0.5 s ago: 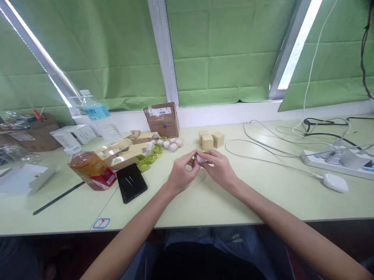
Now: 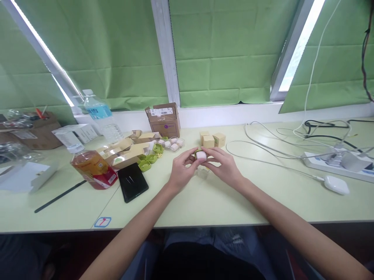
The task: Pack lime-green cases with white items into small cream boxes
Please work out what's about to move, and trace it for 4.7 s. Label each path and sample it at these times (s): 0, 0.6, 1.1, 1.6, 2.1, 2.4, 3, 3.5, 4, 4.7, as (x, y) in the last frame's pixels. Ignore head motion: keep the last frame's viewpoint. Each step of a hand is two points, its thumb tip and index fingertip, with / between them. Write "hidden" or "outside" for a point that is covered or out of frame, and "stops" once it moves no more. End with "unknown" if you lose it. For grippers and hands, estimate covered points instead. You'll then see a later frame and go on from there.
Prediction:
small white item: (201, 156) (201, 158) (198, 169) hidden hidden hidden hidden hidden hidden hidden
lime-green case: (199, 152) (199, 153) (194, 162) (192, 157) (191, 154) (201, 158) (204, 163) stops
left hand: (204, 160)/(200, 149) (204, 160)/(200, 153) (204, 157)/(199, 156) unknown
right hand: (204, 162)/(199, 149) (205, 162)/(200, 153) (206, 161)/(204, 165) (205, 175)/(205, 155) (198, 178)/(200, 150) (200, 176)/(200, 148) (201, 175)/(201, 148) (201, 176)/(201, 150) (201, 175)/(200, 150) (199, 171)/(199, 160)

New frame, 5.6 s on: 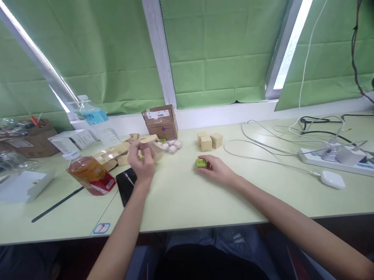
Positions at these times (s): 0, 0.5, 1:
small cream folding box: (148, 148) (199, 170) (194, 167)
left hand: (148, 144)/(148, 144) (189, 154)/(190, 150) (193, 156)/(185, 146)
right hand: (198, 169)/(198, 160) (199, 167)/(195, 154) (202, 161)/(198, 152)

